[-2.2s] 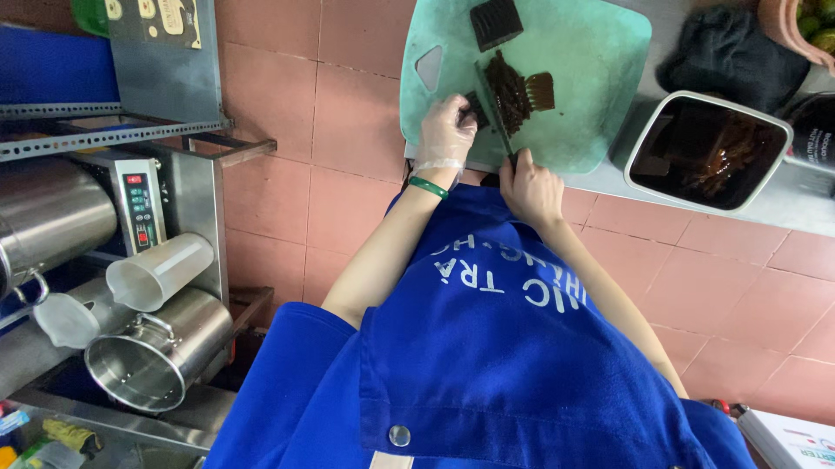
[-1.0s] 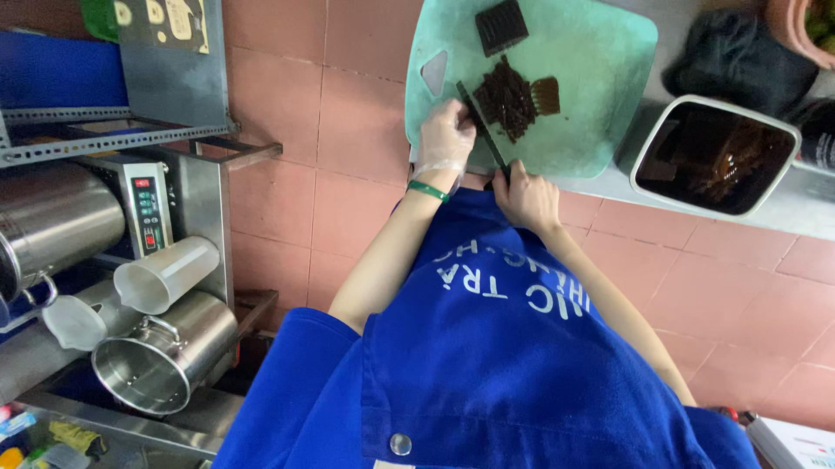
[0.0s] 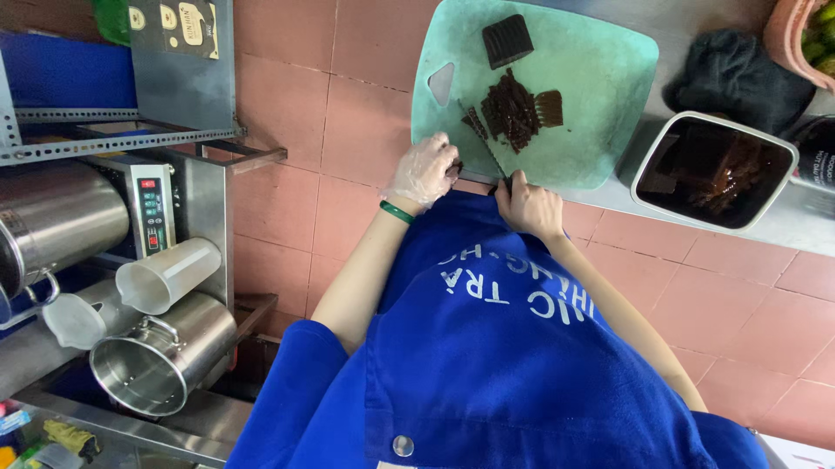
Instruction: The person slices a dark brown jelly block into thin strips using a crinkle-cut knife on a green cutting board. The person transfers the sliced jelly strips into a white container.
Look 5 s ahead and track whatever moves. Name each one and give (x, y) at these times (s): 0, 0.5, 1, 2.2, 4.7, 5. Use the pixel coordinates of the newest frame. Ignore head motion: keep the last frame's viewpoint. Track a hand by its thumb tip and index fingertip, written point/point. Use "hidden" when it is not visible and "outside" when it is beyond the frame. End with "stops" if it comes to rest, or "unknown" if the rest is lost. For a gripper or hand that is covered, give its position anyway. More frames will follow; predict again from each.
crinkle-cut knife with black handle: (491, 154) (512, 139) hidden (502, 151) (594, 142) (594, 142)
small dark brown jelly piece: (454, 168) (458, 164) (458, 164) (469, 136) hidden hidden
pile of sliced jelly strips: (510, 111) (510, 111) (510, 111) (510, 111) (516, 110) (530, 113)
left hand: (455, 173)/(450, 161) (471, 123)/(464, 116) (433, 166)/(426, 150) (471, 143)/(468, 137) (514, 126)/(507, 106) (524, 128)/(517, 111)
right hand: (501, 184)/(518, 185) (515, 182)/(531, 188) (521, 206)/(539, 196) (507, 181)/(522, 186) outside outside

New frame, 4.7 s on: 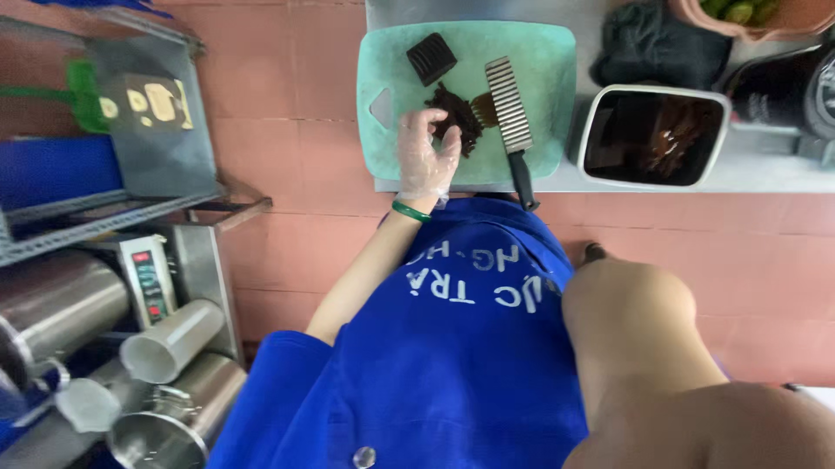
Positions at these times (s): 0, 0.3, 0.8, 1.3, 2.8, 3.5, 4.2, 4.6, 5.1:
crinkle-cut knife with black handle: (515, 133) (515, 133) (515, 133) (515, 133) (495, 150) (528, 148) (490, 154) (497, 155) (598, 165)
pile of sliced jelly strips: (454, 117) (466, 118) (440, 122) (468, 110) (450, 113) (455, 129) (463, 114) (462, 115) (551, 122)
left hand: (455, 133)/(442, 116) (463, 133)/(450, 119) (440, 136)/(426, 120) (483, 125)/(470, 94) (479, 165)/(477, 138) (470, 159)/(425, 104) (476, 135)/(452, 104) (481, 139)/(457, 104) (576, 149)/(564, 106)
right hand: outside outside outside (566, 293)/(567, 243) (507, 181)/(521, 182) (522, 178)/(544, 166) (495, 180)/(512, 179) (501, 185)/(518, 182) (583, 203)/(602, 205)

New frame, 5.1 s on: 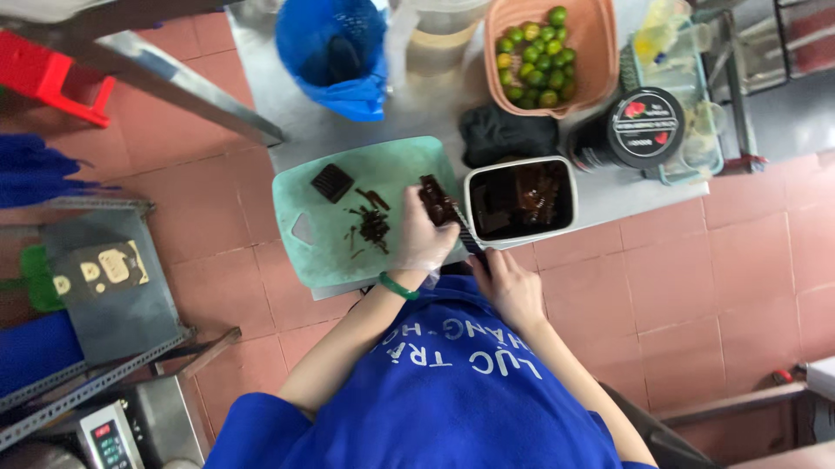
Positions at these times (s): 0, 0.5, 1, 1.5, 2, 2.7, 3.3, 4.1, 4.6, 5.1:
crinkle-cut knife with black handle: (463, 231) (575, 221) (577, 228) (586, 236) (426, 226) (390, 249) (483, 231) (561, 223) (456, 253) (392, 245)
pile of sliced jelly strips: (437, 201) (551, 199) (545, 204) (548, 197) stops
left hand: (451, 221)/(430, 192) (552, 218)/(550, 184) (529, 201)/(554, 181) (382, 227)/(383, 188) (368, 262)/(325, 209) (375, 241)/(350, 210) (469, 222)/(455, 179) (488, 197)/(499, 168) (402, 230)/(406, 211) (359, 256)/(330, 225)
right hand: (472, 260)/(487, 257) (577, 255)/(594, 267) (590, 264)/(608, 269) (600, 268)/(607, 263) (433, 255)/(445, 240) (402, 268)/(408, 253) (488, 262)/(503, 250) (566, 262)/(580, 253) (465, 281)/(478, 268) (408, 270)/(414, 252)

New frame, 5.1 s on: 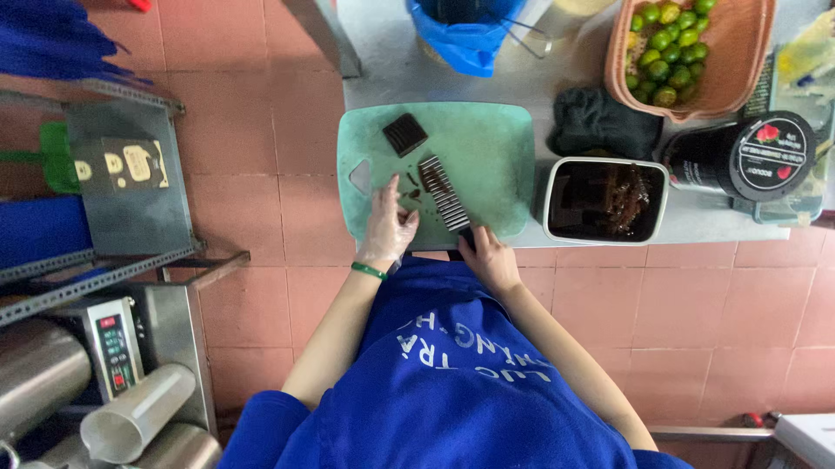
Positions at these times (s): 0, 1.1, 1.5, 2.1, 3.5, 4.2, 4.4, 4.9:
crinkle-cut knife with black handle: (450, 211) (636, 233) (668, 233) (629, 231) (449, 188) (451, 198) (449, 197) (446, 190)
dark brown ridged jelly block: (404, 134) (404, 134) (404, 134) (404, 134) (429, 172) stops
left hand: (416, 215)/(395, 176) (626, 220)/(642, 183) (623, 232)/(640, 213) (471, 161)/(473, 111) (443, 181)/(425, 161) stops
right hand: (461, 240)/(472, 223) (629, 270)/(647, 265) (665, 274)/(681, 269) (623, 267)/(643, 264) (458, 223)/(469, 223) (458, 237)/(466, 230) (456, 237)/(464, 231) (448, 228)/(460, 229)

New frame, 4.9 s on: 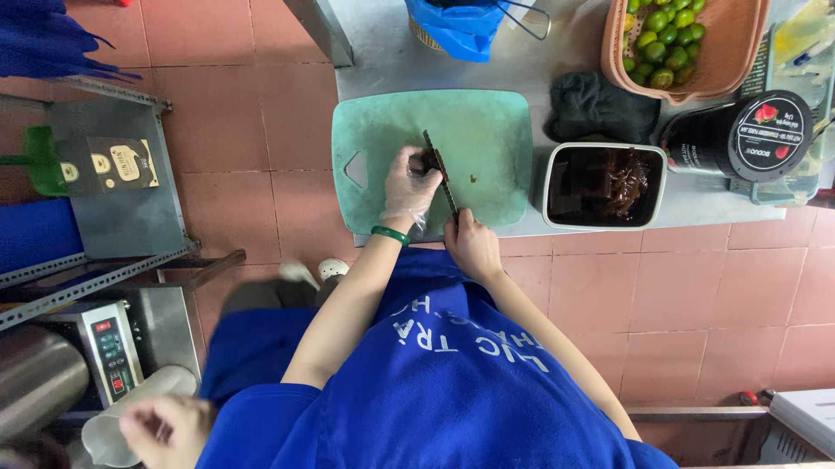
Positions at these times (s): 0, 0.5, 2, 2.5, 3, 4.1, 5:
crinkle-cut knife with black handle: (445, 182) (452, 180) (451, 179) (492, 193) (485, 197) (464, 192) (458, 191)
dark brown ridged jelly block: (425, 163) (423, 163) (427, 168) (444, 161) (453, 158) (432, 178) (431, 177)
left hand: (438, 171)/(421, 151) (438, 170)/(423, 150) (435, 173)/(423, 155) (435, 168)/(424, 156) (457, 173)/(446, 142) (431, 184)/(419, 169) (430, 182)/(417, 168)
right hand: (449, 220)/(460, 221) (457, 213)/(469, 219) (458, 211)/(471, 216) (493, 224)/(501, 231) (490, 229)/(500, 237) (476, 224)/(490, 229) (471, 221)/(486, 229)

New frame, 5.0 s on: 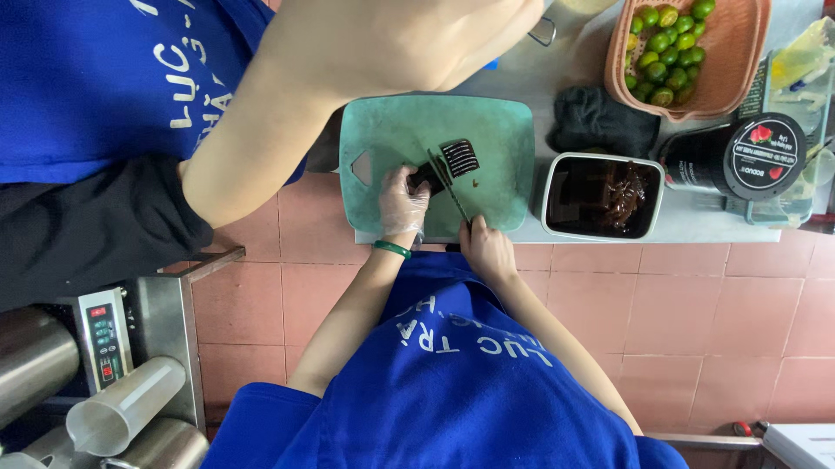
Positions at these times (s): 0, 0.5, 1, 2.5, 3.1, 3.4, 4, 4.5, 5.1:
crinkle-cut knife with black handle: (451, 194) (449, 195) (447, 197) (447, 204) (443, 198) (439, 200) stops
dark brown ridged jelly block: (427, 179) (425, 178) (423, 177) (426, 186) (413, 184) stops

